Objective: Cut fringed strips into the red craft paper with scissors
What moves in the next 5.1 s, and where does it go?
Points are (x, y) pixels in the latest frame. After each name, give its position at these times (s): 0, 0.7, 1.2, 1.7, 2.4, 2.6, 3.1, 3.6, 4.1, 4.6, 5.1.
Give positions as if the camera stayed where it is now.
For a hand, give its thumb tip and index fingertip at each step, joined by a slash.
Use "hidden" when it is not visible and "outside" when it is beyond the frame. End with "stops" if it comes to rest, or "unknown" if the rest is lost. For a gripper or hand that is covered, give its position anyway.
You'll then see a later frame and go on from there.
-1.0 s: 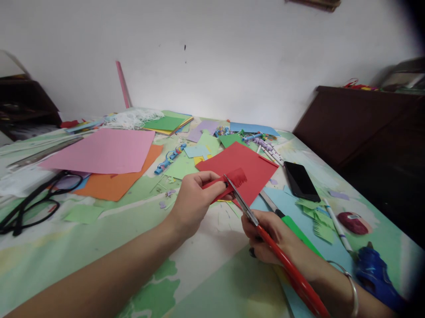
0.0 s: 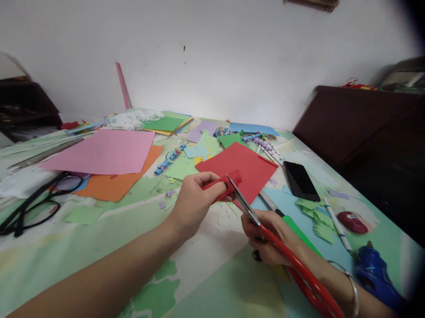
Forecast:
right hand: (251, 253)/(261, 238) (261, 256)/(260, 238) (252, 250)/(260, 237) (253, 250)/(262, 237) (261, 255)/(262, 238) (261, 255)/(261, 238) (251, 252)/(260, 238) (259, 252)/(262, 238) (261, 252)/(261, 237) (259, 254)/(261, 236) (254, 257)/(264, 238)

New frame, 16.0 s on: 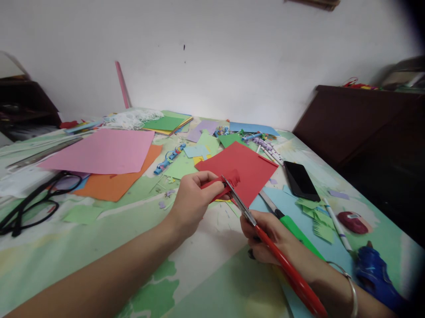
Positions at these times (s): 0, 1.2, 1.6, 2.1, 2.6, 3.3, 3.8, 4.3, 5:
right hand: (260, 256)/(261, 240) (259, 260)/(262, 239) (258, 254)/(261, 238) (261, 257)/(261, 240) (258, 258)/(262, 239) (250, 255)/(261, 241) (259, 256)/(261, 239) stops

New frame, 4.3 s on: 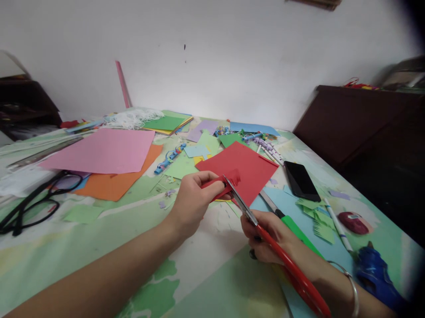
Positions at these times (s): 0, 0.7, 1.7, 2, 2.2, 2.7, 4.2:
scissors with red and yellow handles: (264, 234) (263, 234) (266, 230) (267, 221) (268, 215) (280, 210) (265, 196)
fringed red paper strip: (223, 182) (223, 182) (217, 169) (220, 168) (225, 167) (220, 162) (223, 171)
left hand: (230, 183)/(229, 186) (232, 183)/(230, 187) (227, 172)/(222, 176) (227, 172)/(227, 175) (229, 173)/(226, 177) (226, 169)/(225, 177) (227, 176)/(224, 181)
right hand: (261, 255)/(260, 239) (260, 255)/(260, 239) (257, 252)/(261, 235) (253, 240)/(256, 227) (249, 227)/(255, 220) (274, 218)/(248, 202) (264, 195)/(243, 192)

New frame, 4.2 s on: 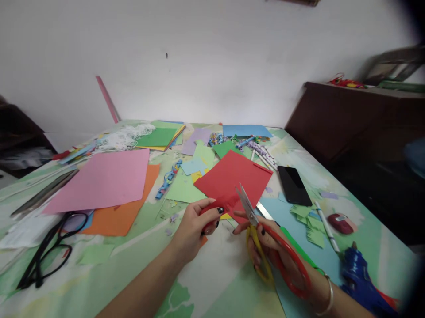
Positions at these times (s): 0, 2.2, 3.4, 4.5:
scissors with red and yellow handles: (260, 228) (238, 237) (236, 241) (234, 241)
fringed red paper strip: (220, 204) (203, 202) stops
left hand: (225, 210)/(222, 214) (209, 201)/(208, 206) stops
right hand: (259, 230)/(241, 222) (230, 251)/(232, 248) (223, 254)/(232, 254) (219, 253)/(232, 254)

